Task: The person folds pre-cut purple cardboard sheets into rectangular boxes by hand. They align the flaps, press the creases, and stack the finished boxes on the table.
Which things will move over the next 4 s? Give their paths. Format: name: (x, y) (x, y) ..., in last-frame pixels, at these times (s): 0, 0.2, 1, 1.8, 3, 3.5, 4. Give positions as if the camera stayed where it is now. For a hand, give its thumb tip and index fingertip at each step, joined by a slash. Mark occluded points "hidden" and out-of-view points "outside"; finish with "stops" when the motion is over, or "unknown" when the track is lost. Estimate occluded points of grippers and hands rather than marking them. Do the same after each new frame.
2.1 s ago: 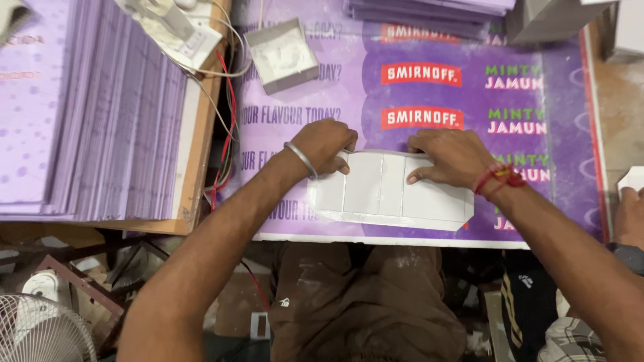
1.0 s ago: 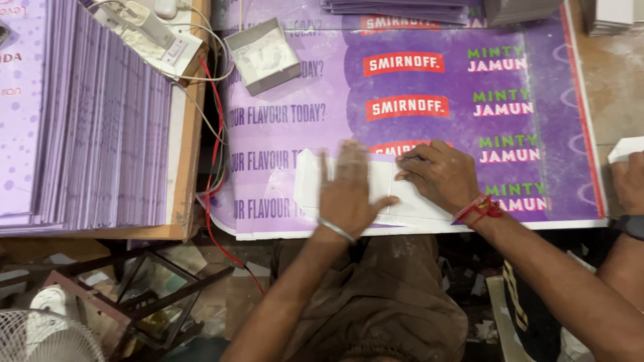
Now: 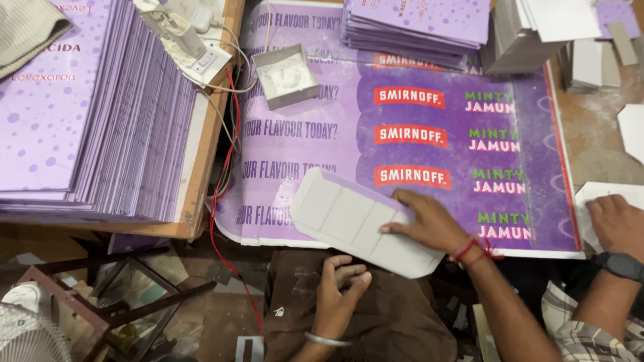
white cardboard sheet with purple edges: (366, 223) (359, 223) (366, 219) (361, 210) (350, 203) (355, 197) (360, 198)
left hand: (367, 275)/(351, 259) (374, 280)/(358, 265) (340, 201)/(344, 185) (332, 178)/(341, 174) (391, 219)/(372, 184) (344, 228)/(314, 188) (335, 227)/(305, 186)
right hand: (381, 234)/(390, 208) (388, 239)/(394, 226) (401, 220)/(394, 182) (387, 207)/(387, 181) (394, 208)/(385, 187) (397, 210)/(384, 190) (417, 209)/(384, 190)

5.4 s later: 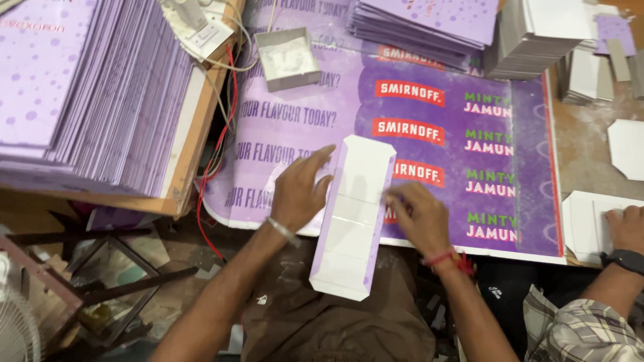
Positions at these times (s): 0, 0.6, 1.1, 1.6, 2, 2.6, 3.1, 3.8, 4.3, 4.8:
white cardboard sheet with purple edges: (353, 216) (354, 215) (351, 216) (352, 216) (358, 224) (358, 232) (359, 226) (366, 227) (349, 222) (333, 216)
left hand: (331, 179)/(332, 145) (339, 160)/(362, 97) (336, 159)/(368, 99) (346, 163)/(356, 99) (348, 168)/(335, 120) (342, 177)/(343, 163) (380, 193)/(356, 151) (342, 256)/(312, 204) (305, 227)/(323, 194) (352, 219)/(342, 171)
right hand: (386, 200)/(388, 194) (387, 173)/(398, 155) (384, 175)/(394, 157) (384, 176)/(401, 149) (374, 180)/(395, 141) (367, 188)/(381, 163) (370, 179)/(376, 161) (377, 176)/(385, 147) (395, 193)/(405, 171) (337, 303)/(333, 313)

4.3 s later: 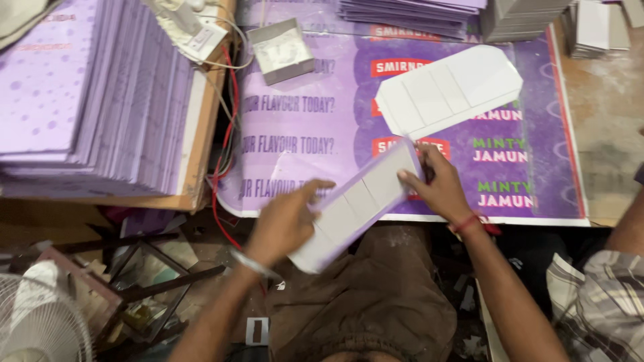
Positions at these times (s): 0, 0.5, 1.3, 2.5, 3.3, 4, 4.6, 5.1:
white cardboard sheet with purple edges: (356, 205) (341, 194) (337, 174) (334, 197) (336, 190) (401, 152) outside outside
left hand: (313, 213)/(327, 180) (358, 202)/(343, 156) (318, 155)/(310, 93) (319, 163)/(316, 138) (334, 170)/(309, 133) (344, 185)/(333, 155) (355, 156)/(344, 150) (357, 157)/(344, 151)
right hand: (401, 173)/(409, 150) (353, 284)/(350, 294) (360, 162)/(369, 133) (352, 168)/(348, 125) (351, 151)/(348, 144) (421, 167)/(416, 159) outside/(440, 5) outside/(426, 2)

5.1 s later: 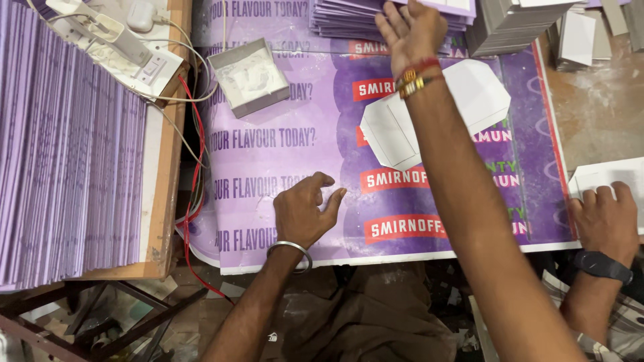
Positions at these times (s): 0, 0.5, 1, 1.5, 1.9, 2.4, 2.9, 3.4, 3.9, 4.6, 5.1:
white cardboard sheet with purple edges: (423, 5) (427, 28) (427, 28) (427, 28) hidden hidden hidden hidden hidden hidden hidden
white cardboard sheet with purple edges: (436, 114) (426, 168) (406, 249) (360, 239) (347, 238) (350, 235) (351, 234) (354, 243) (354, 218) (348, 230) (344, 236)
left hand: (344, 191)/(329, 184) (337, 186)/(325, 180) (356, 258)/(338, 199) (310, 229)/(310, 203) (304, 219)/(301, 201) (302, 229)/(303, 205) (361, 257)/(309, 198) (350, 265)/(301, 215) (322, 277)/(270, 251) (309, 217)/(313, 201) (326, 245)/(314, 218)
right hand: outside (377, 241)/(401, 167) (359, 317)/(367, 273) (381, 230)/(378, 188) (369, 225)/(371, 197) (374, 222)/(369, 199) (374, 221)/(367, 200) (369, 232)/(368, 201) (371, 222)/(370, 199) (369, 229)/(362, 181) (368, 223)/(367, 206)

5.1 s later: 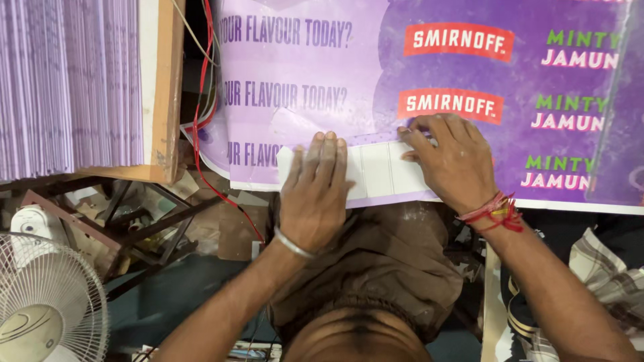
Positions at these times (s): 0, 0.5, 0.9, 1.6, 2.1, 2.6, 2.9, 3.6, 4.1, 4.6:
white cardboard sheet with purple edges: (370, 169) (376, 161) (379, 162) (385, 167) (374, 161) (397, 160) (391, 156) (395, 153) (393, 156) (393, 161)
left hand: (348, 176)/(337, 142) (406, 187)/(359, 124) (423, 193)/(378, 129) (415, 231)/(369, 169) (355, 139)/(347, 90) (360, 128)/(360, 56) (363, 106)/(372, 22) (366, 107)/(382, 9) (373, 93)/(335, 9) (373, 97)/(362, 58)
right hand: (403, 156)/(406, 135) (415, 142)/(404, 127) (419, 143)/(406, 130) (424, 143)/(420, 131) (402, 188)/(415, 178) (403, 115)/(410, 91) (415, 103)/(435, 61) (414, 101)/(438, 60) (416, 97)/(454, 49) (413, 108)/(417, 45)

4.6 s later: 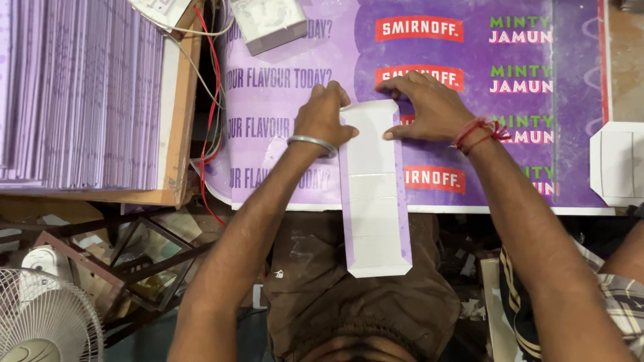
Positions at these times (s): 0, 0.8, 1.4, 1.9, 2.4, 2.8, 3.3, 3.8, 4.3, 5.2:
white cardboard sheet with purple edges: (374, 187) (374, 191) (383, 192) (382, 190) (377, 193) (385, 175) (360, 184) (359, 186) (355, 188) (361, 199)
left hand: (353, 134)/(341, 104) (351, 139)/(339, 111) (358, 146)/(343, 113) (378, 163)/(351, 109) (370, 246)/(343, 213) (329, 200)/(330, 165) (382, 199)/(384, 152) (330, 152)/(310, 95) (325, 150)/(309, 90) (338, 155)/(325, 117)
right hand: (387, 141)/(384, 92) (381, 140)/(380, 116) (387, 128)/(383, 122) (387, 128)/(387, 124) (383, 130)/(385, 112) (437, 132)/(439, 127) (401, 257)/(408, 258) (377, 141)/(387, 118) (375, 142)/(385, 118) (378, 151)/(396, 103)

